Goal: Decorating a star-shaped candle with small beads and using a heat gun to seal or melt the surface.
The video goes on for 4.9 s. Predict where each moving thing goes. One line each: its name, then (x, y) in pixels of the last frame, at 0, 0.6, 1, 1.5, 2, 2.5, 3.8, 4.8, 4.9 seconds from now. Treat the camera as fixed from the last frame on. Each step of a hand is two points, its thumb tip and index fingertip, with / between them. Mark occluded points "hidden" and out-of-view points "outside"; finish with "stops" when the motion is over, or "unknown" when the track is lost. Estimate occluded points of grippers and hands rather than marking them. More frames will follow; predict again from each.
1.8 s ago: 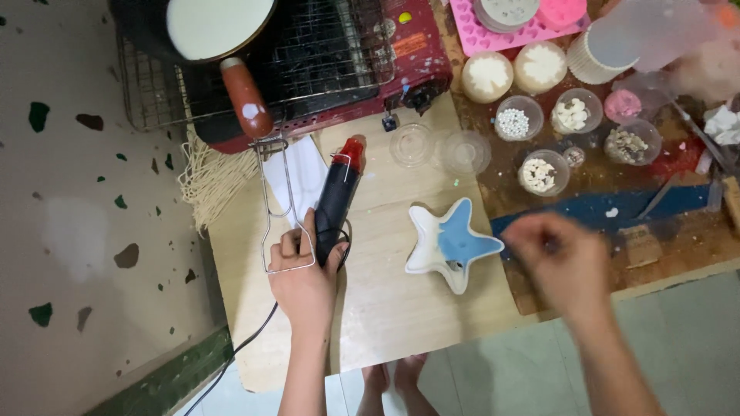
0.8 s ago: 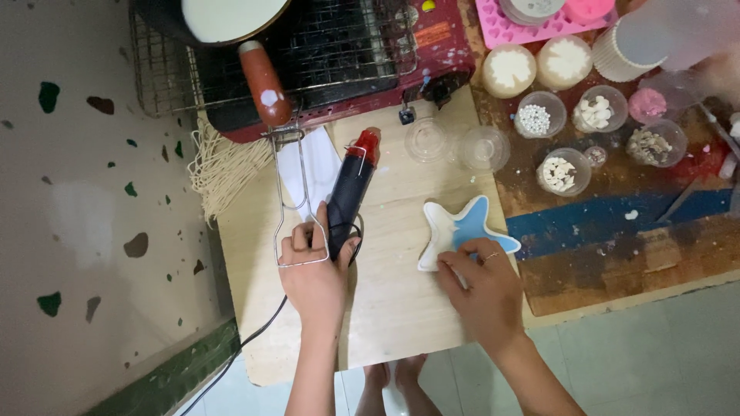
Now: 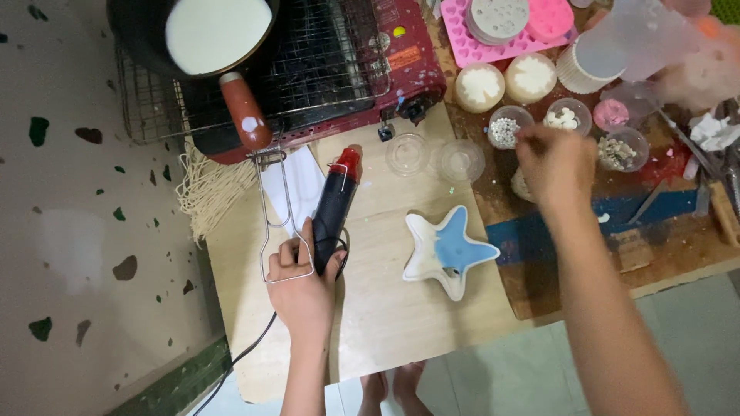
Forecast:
right hand: (516, 149)/(517, 135) (511, 131)/(512, 114) (477, 204)/(471, 194) (442, 252)/(430, 233) (448, 272)/(451, 235) (543, 170)/(572, 144) (631, 154)/(637, 146) (447, 256)/(447, 249) (448, 258)/(446, 251)

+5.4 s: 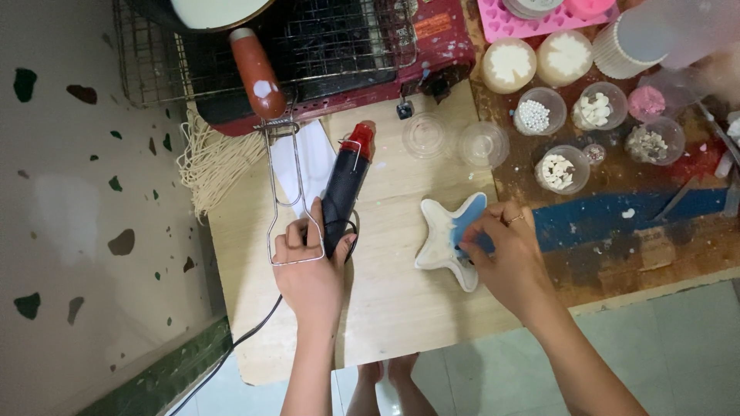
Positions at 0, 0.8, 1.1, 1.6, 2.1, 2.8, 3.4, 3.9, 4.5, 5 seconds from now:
right hand: (464, 248)/(467, 241) (727, 158)/(731, 155) (643, 152)/(662, 133) (674, 142)/(680, 133) (458, 214)/(454, 205) (481, 212)/(479, 202) (500, 245)/(498, 234) (489, 240)/(490, 225) (561, 217)/(560, 207) (559, 172)/(564, 156)

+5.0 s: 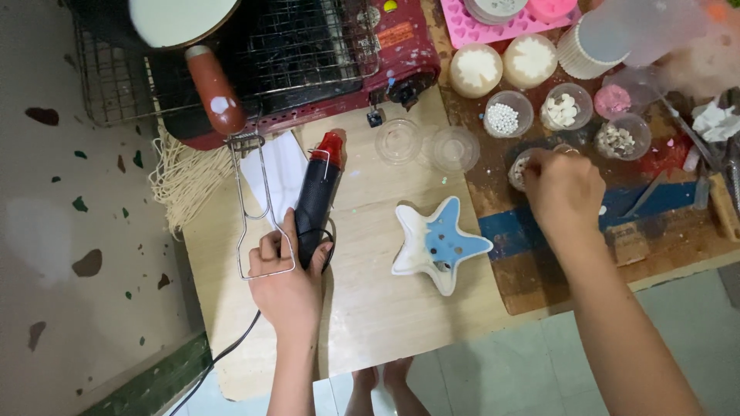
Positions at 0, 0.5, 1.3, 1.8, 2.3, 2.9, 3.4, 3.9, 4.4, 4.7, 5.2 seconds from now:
black and red heat gun: (317, 196) (317, 196) (326, 211) (437, 378) (463, 388) (610, 221) (478, 300) (516, 240) (452, 285) (459, 298) (449, 287)
left hand: (331, 246)/(289, 211) (331, 245)/(287, 211) (329, 267)/(292, 231) unknown
right hand: (528, 171)/(531, 156) (527, 178)/(532, 164) (544, 211)/(549, 201) (437, 394)/(424, 373) (460, 377)/(477, 325) (502, 323)/(526, 260) (453, 324)/(472, 275) (486, 277)/(496, 255) (490, 263)/(492, 241) (469, 257)/(470, 243) (463, 255)/(466, 246)

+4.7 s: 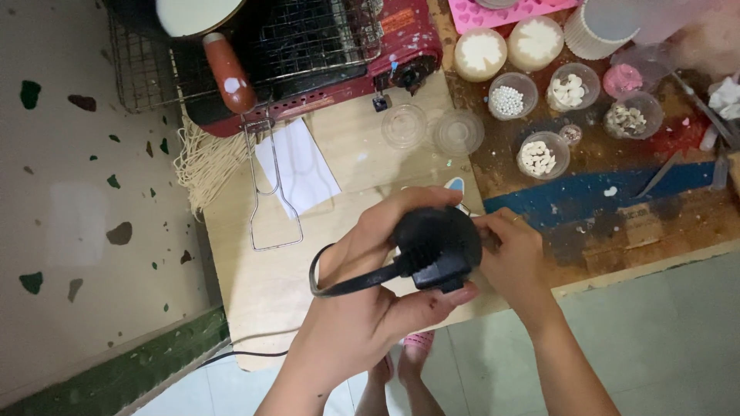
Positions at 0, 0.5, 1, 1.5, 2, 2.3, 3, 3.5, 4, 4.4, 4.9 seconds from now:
black and red heat gun: (438, 246) (431, 239) (422, 237) (428, 238) (462, 237) (477, 234) (480, 226) (472, 225) (427, 202) (418, 198) (418, 196)
left hand: (467, 299)/(445, 201) (467, 284)/(441, 200) (454, 281)/(431, 204) (463, 281)/(433, 197) (493, 284)/(470, 206) (510, 281)/(491, 202) (513, 268)/(498, 196) (502, 267)/(487, 192) (463, 242)/(435, 168) (454, 236)/(415, 165) (454, 234)/(426, 176)
right hand: (471, 233)/(472, 220) (465, 232)/(468, 224) (486, 185)/(485, 174) (468, 170)/(462, 160) (471, 170)/(464, 163) (466, 180)/(468, 163) (564, 158)/(567, 149) (539, 199)/(539, 191) (478, 206)/(478, 197) (463, 216)/(462, 206) (507, 209)/(512, 191)

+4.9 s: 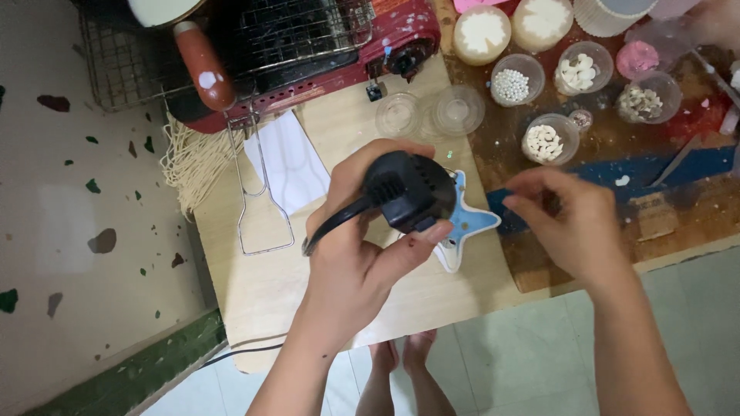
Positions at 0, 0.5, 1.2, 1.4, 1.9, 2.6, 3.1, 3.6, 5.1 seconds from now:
black and red heat gun: (408, 191) (410, 185) (436, 184) (443, 175) (436, 179) (351, 180) (322, 192) (334, 193) (414, 205)
left hand: (448, 231)/(416, 168) (449, 224)/(405, 152) (473, 221)/(441, 153) (481, 214)/(447, 148) (478, 217)/(443, 145) (387, 216)/(338, 149) (367, 224)/(308, 155) (378, 222)/(321, 159) (447, 249)/(414, 168)
right hand: (507, 200)/(512, 181) (479, 222)/(457, 194) (511, 232)/(500, 206) (526, 238)/(519, 216) (541, 249)/(545, 221) (445, 193)/(453, 167) (411, 190)/(418, 159) (411, 189)/(424, 157) (521, 86)/(522, 70)

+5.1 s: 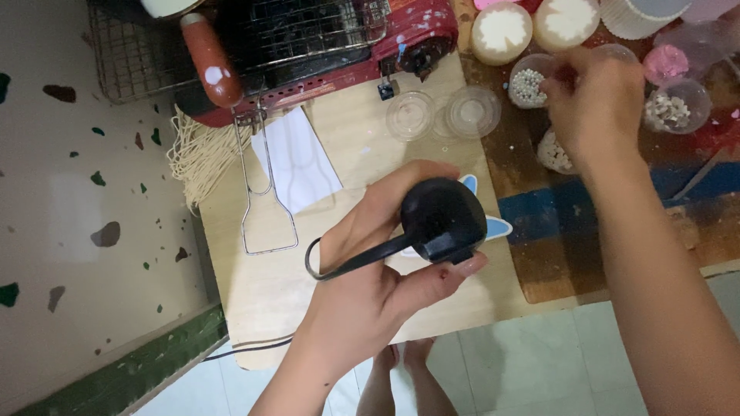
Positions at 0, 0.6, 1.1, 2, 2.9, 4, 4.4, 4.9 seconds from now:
black and red heat gun: (443, 220) (440, 221) (445, 236) (461, 254) (430, 213) (414, 219) (422, 225) (408, 248)
left hand: (476, 268)/(445, 180) (472, 268)/(440, 181) (475, 282)/(443, 188) (499, 303)/(467, 205) (474, 253)/(430, 180) (463, 257)/(409, 172) (472, 263)/(417, 175) (460, 289)/(405, 207)
right hand: (552, 89)/(555, 72) (480, 250)/(481, 225) (473, 252)/(484, 217) (524, 264)/(530, 246) (497, 207)/(499, 196) (484, 203)/(476, 188) (530, 212)/(527, 198) (587, 216)/(588, 204)

